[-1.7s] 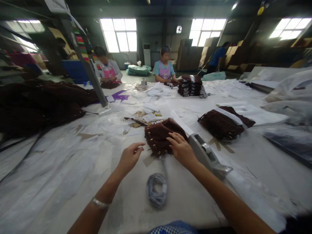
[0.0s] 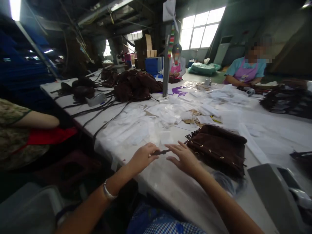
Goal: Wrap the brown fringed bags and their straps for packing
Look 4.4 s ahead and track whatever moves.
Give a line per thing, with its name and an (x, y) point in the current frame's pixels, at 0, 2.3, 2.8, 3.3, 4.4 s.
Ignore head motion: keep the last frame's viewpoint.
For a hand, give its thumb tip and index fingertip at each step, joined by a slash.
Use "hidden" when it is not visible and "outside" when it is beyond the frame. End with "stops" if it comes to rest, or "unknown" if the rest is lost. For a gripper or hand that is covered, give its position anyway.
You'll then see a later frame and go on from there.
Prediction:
brown strap with metal ring: (163, 152) hidden hidden (181, 146) (176, 165)
clear plastic sleeve: hidden hidden hidden (116, 123) (154, 159)
left hand: (159, 156)/(162, 152) (135, 118)/(135, 118) unknown

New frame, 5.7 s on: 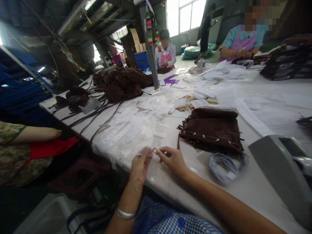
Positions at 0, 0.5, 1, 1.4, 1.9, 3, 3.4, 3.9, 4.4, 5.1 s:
brown strap with metal ring: (163, 152) (163, 154) (159, 152) (159, 152) (158, 150) (159, 147) (156, 149) (158, 150) (158, 151) (161, 149)
clear plastic sleeve: (147, 152) (148, 152) (145, 150) (145, 150) (146, 147) (148, 143) (150, 147) (151, 147) (150, 151) (154, 152)
left hand: (149, 149)/(148, 148) (152, 150)/(152, 147) (149, 147)/(149, 146) (150, 148)/(150, 145) (149, 146)/(149, 143) (154, 145)/(147, 138) (152, 148)/(149, 142) (156, 149)/(156, 146) (153, 156)/(152, 153) (156, 151)/(156, 151)
right hand: (157, 151)/(156, 153) (156, 153)/(155, 154) (160, 158)/(156, 147) (159, 158)/(156, 147) (159, 155)/(156, 149) (161, 151)/(159, 147) (163, 153)/(155, 151) (161, 153)/(158, 148) (160, 155)/(158, 150) (167, 146)/(168, 148)

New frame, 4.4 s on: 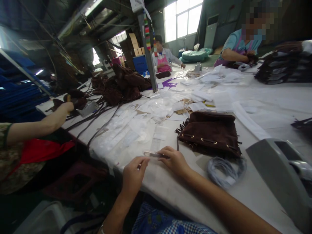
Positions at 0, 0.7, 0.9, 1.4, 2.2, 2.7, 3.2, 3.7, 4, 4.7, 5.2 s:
brown strap with metal ring: (157, 155) (160, 153) (159, 151) (160, 156) (163, 154) (167, 149) (174, 147) (173, 144) (165, 148) (158, 161) (169, 177)
clear plastic sleeve: (148, 155) (152, 157) (152, 158) (156, 157) (158, 157) (163, 151) (169, 148) (170, 146) (160, 151) (153, 166) (168, 182)
left hand: (152, 161)/(151, 158) (154, 155)/(155, 155) (155, 151)/(156, 156) (160, 153)/(160, 158) (163, 153)/(160, 156) (168, 147)/(164, 152) (175, 142)/(172, 146) (178, 136)/(176, 139) (162, 148)/(159, 157) (150, 170)/(151, 167) (168, 190)/(165, 190)
right hand: (159, 159)/(156, 155) (166, 150)/(167, 152) (166, 148)/(167, 150) (164, 153)/(167, 155) (165, 152)/(165, 154) (173, 146)/(173, 149) (181, 144)/(179, 143) (177, 146)/(177, 143) (177, 144)/(178, 143) (175, 144)/(171, 140) (166, 211)/(160, 205)

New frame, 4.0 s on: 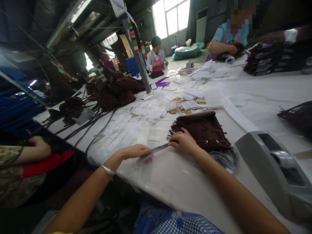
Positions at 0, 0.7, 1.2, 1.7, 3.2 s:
brown strap with metal ring: (157, 150) (151, 163) (161, 178) (170, 180) (171, 177)
clear plastic sleeve: (152, 153) (146, 169) (160, 183) (170, 181) (171, 177)
left hand: (153, 150)/(152, 159) (143, 172)/(145, 169) (159, 190)/(158, 191) (173, 183)/(174, 176) (174, 174)/(175, 170)
right hand: (169, 144)/(170, 143) (166, 145)/(163, 141) (157, 211)/(152, 206) (172, 198)/(172, 199) (180, 188)/(171, 187)

